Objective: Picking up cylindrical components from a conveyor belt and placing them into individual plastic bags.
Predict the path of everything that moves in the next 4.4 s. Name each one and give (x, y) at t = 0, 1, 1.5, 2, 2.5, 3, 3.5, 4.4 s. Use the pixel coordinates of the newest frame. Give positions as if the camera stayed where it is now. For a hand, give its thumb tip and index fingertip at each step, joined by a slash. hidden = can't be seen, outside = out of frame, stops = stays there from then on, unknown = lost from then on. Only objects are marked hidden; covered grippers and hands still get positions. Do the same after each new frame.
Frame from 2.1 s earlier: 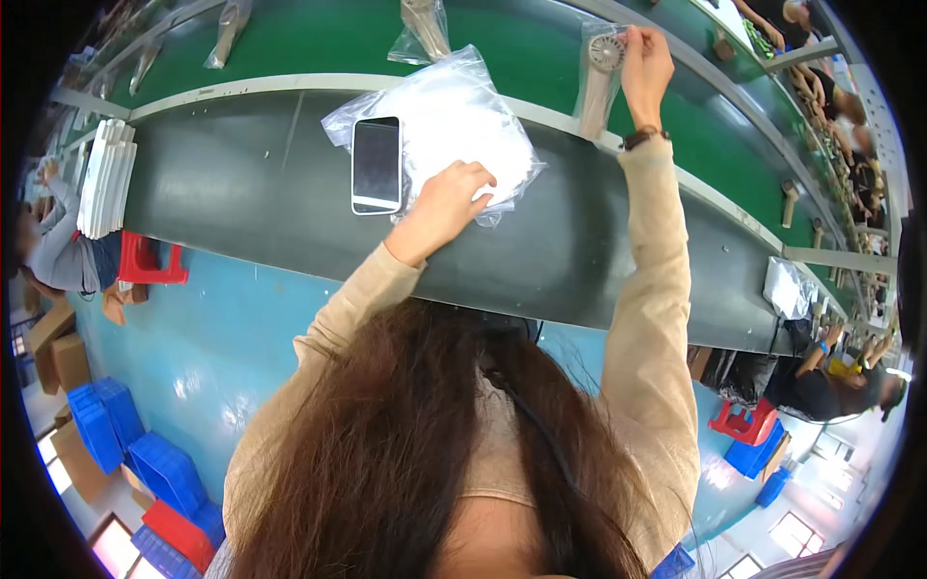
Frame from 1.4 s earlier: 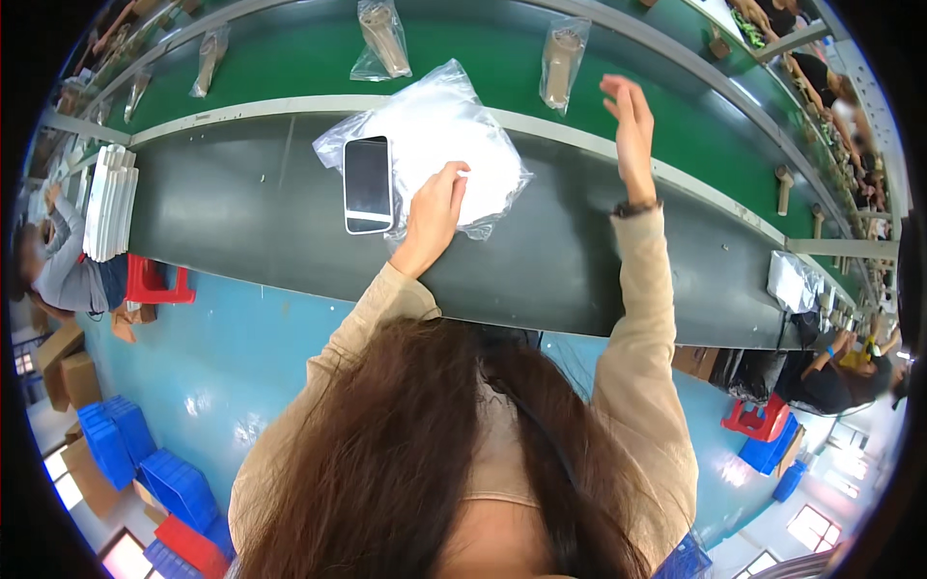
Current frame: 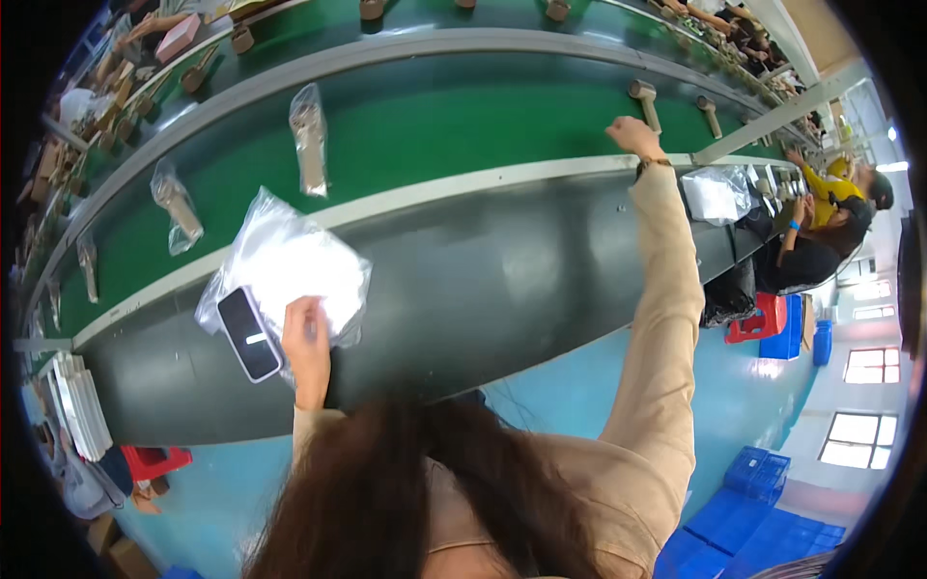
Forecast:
beige handheld fan: (646, 101) (596, 84) (284, 380) (235, 390) (273, 331) (278, 329) (285, 332) (389, 115)
clear plastic bag: hidden hidden (318, 323) (284, 342) (303, 321) (313, 304) (317, 300) (391, 118)
left hand: (319, 312)/(320, 305) (316, 323)/(304, 299) (328, 322)/(317, 289) (286, 305)/(289, 271) (275, 292)/(278, 248) (273, 269)/(272, 226) (282, 253)/(270, 211) (318, 303)/(319, 299)
right hand: (611, 129)/(614, 126) (610, 64)/(628, 64) (403, 274)/(425, 244) (324, 325)/(313, 278) (311, 316)/(291, 268) (349, 272)/(347, 243) (331, 209)/(337, 220) (421, 48)/(425, 53)

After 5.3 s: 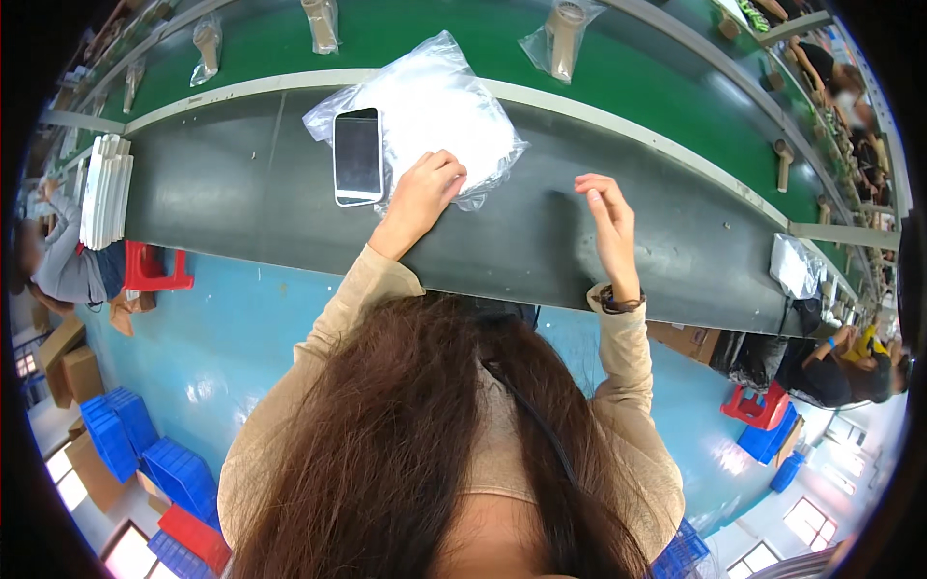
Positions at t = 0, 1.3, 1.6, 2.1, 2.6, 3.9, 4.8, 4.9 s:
beige handheld fan: (782, 162) (782, 162) (767, 134) (759, 131) (751, 129) (482, 154) (489, 141) (486, 148)
clear plastic bag: hidden hidden hidden hidden hidden (457, 160) (494, 155) (489, 159)
left hand: (463, 185)/(462, 170) (443, 175)/(443, 158) (440, 202)/(439, 167) (444, 179)/(449, 162) (452, 191)/(456, 176) (456, 156)/(481, 109) (452, 105)/(493, 78) (459, 107)/(496, 80)
right hand: (594, 190)/(580, 192) (745, 180)/(750, 184) (747, 135)/(770, 131) (749, 131)/(758, 122) (749, 124)/(752, 118) (484, 178)/(510, 131) (524, 121)/(523, 122) (514, 123)/(513, 124)

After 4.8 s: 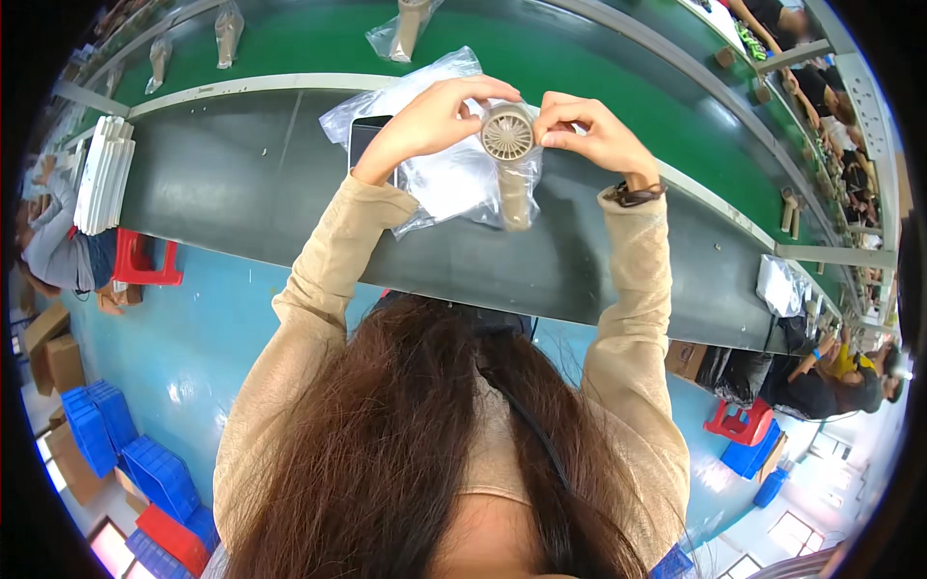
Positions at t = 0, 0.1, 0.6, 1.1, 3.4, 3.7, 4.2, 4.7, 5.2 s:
beige handheld fan: (510, 156) (505, 163) (581, 96) (494, 15) stops
clear plastic bag: (510, 171) (505, 174) (576, 96) (496, 20) stops
beige handheld fan: (786, 207) (786, 207) (786, 207) (786, 207) (786, 207) (786, 207) (786, 207) (786, 207) (747, 156)
left hand: (473, 119)/(514, 96) (480, 121)/(517, 99) (478, 139)/(485, 121) (474, 186)/(473, 180) (473, 186)/(471, 174) (472, 181)/(469, 176) (466, 189)/(471, 178) (454, 191)/(454, 181) (431, 202)/(438, 191)
right hand: (542, 140)/(540, 141) (533, 141)/(531, 143) (613, 40)/(612, 45) (617, 26)/(624, 25) (537, 185)/(542, 179) (496, 202)/(496, 194) (530, 195)/(535, 176) (740, 171)/(746, 175) (728, 152)/(741, 150)

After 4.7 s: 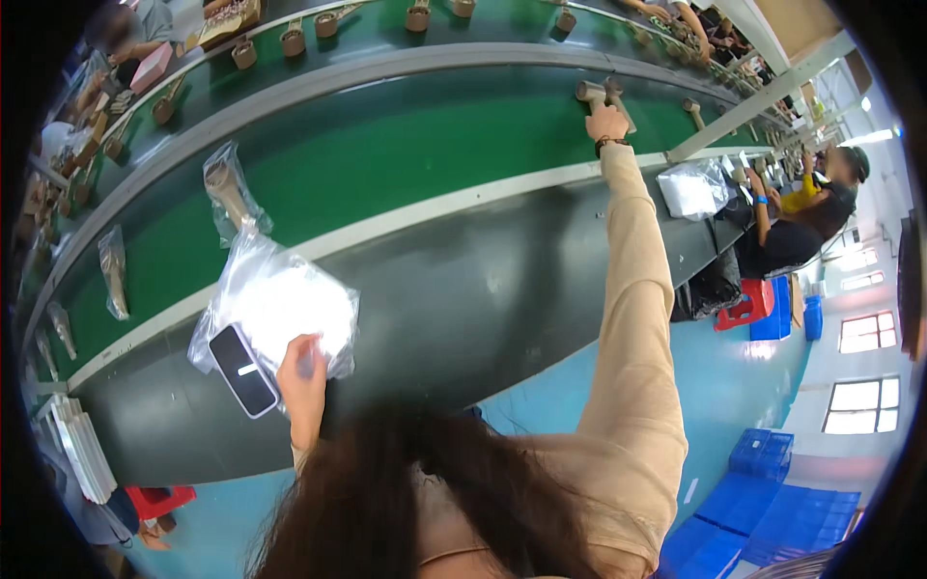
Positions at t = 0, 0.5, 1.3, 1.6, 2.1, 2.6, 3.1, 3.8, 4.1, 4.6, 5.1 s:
beige handheld fan: (592, 97) (583, 90) (321, 404) (291, 392) (259, 380) (248, 358) (229, 327) (373, 129) (326, 154) stops
clear plastic bag: hidden hidden (318, 351) (304, 364) (288, 380) (267, 353) (238, 330) (371, 138) (325, 159) stops
beige handheld fan: (618, 104) (618, 104) (618, 104) (618, 104) (618, 104) (618, 104) (618, 104) (618, 104) (618, 104) (521, 82) (435, 279)
clear plastic bag: hidden hidden hidden hidden hidden (316, 435) (316, 435) (302, 368) hidden hidden hidden
left hand: (317, 350)/(312, 341) (306, 371)/(305, 359) (317, 351)/(311, 326) (303, 347)/(299, 318) (261, 327)/(260, 301) (232, 283)/(233, 257) (318, 331)/(301, 315) (327, 327)/(309, 316) (351, 363)/(337, 350) (337, 359)/(323, 343) (331, 358)/(323, 355)
right hand: (586, 113)/(595, 111) (567, 99)/(578, 88) (400, 345)/(421, 293) (348, 358)/(373, 308) (313, 349)/(290, 308) (288, 284)/(279, 268) (311, 141)/(314, 142) (425, 60)/(426, 62) (478, 80)/(484, 76) (514, 78)/(544, 64) (489, 226)/(485, 201)

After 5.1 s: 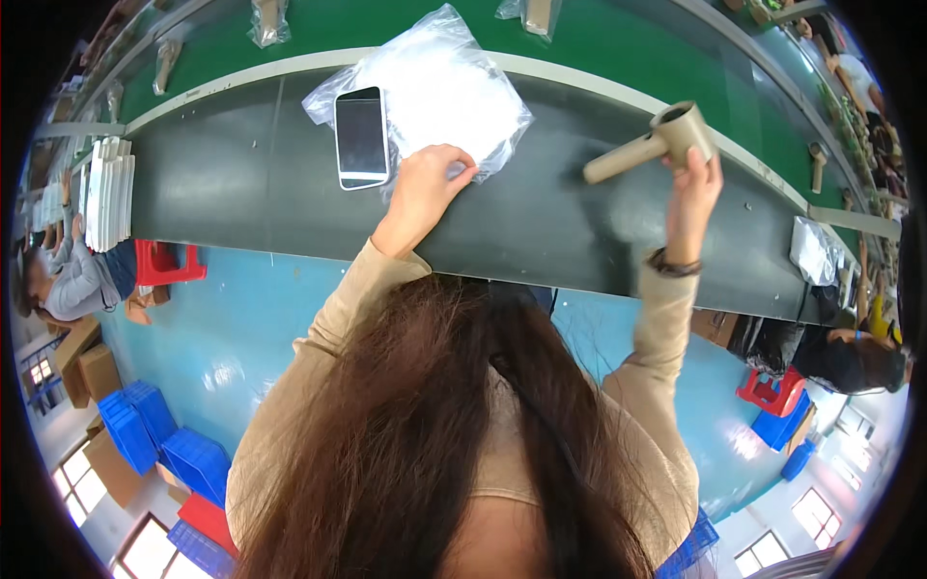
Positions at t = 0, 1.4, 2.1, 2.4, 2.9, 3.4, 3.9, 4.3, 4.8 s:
beige handheld fan: (663, 140) (518, 131) (540, 140) (522, 140) (474, 106) (482, 70) (475, 92) (501, 89) outside
clear plastic bag: (461, 156) (474, 136) (493, 141) (487, 139) (465, 131) (476, 110) (485, 109) (507, 101) (589, 6)
left hand: (469, 170)/(464, 162) (460, 107)/(465, 80) (484, 136)/(487, 119) (480, 120)/(481, 111) (437, 89)/(434, 82) (432, 48)/(430, 45) (428, 38)/(427, 39) (449, 53)/(446, 50) (490, 164)/(487, 145)
right hand: (691, 142)/(690, 124) (484, 159)/(544, 120) (509, 159)/(569, 138) (492, 167)/(551, 131) (456, 135)/(480, 79) (455, 107)/(480, 44) (507, 85)/(507, 62) (515, 27)/(508, 25) outside

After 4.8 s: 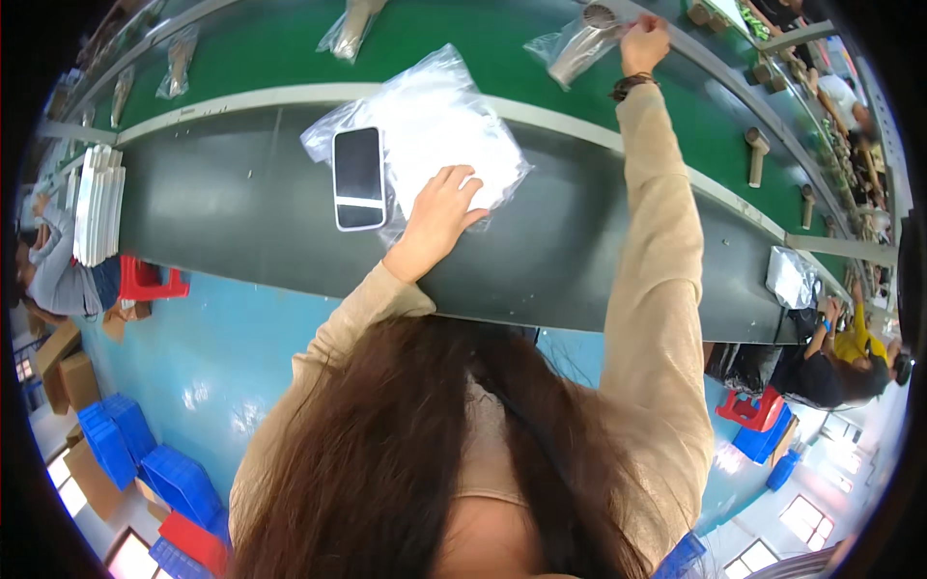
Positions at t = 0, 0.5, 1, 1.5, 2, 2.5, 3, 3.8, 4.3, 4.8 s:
beige handheld fan: (587, 41) (283, 44) stops
clear plastic bag: (578, 46) (281, 47) stops
beige handheld fan: (756, 152) (756, 152) (740, 123) (702, 142) (534, 221) (475, 185) (453, 157) (569, 37) (555, 41) (555, 41)
clear plastic bag: hidden hidden (459, 200) (466, 185) (464, 190) (459, 190) (462, 172) (565, 43) (550, 45) (550, 45)
left hand: (479, 208)/(477, 189) (457, 198)/(447, 194) (456, 199)/(448, 183) (466, 173)/(468, 149) (476, 166)/(467, 140) (470, 134)/(465, 119) (429, 107)/(428, 100) (473, 197)/(472, 179) (461, 179)/(461, 177) (459, 181)/(456, 170)
right hand: (636, 13)/(639, 17) (682, 68)/(688, 72) (729, 121)/(747, 115) (722, 151)/(743, 128) (524, 234)/(588, 214) (478, 205)/(490, 153) (502, 163)/(500, 136) (610, 0)/(609, 1) (622, 35)/(621, 27) (671, 164)/(659, 157)

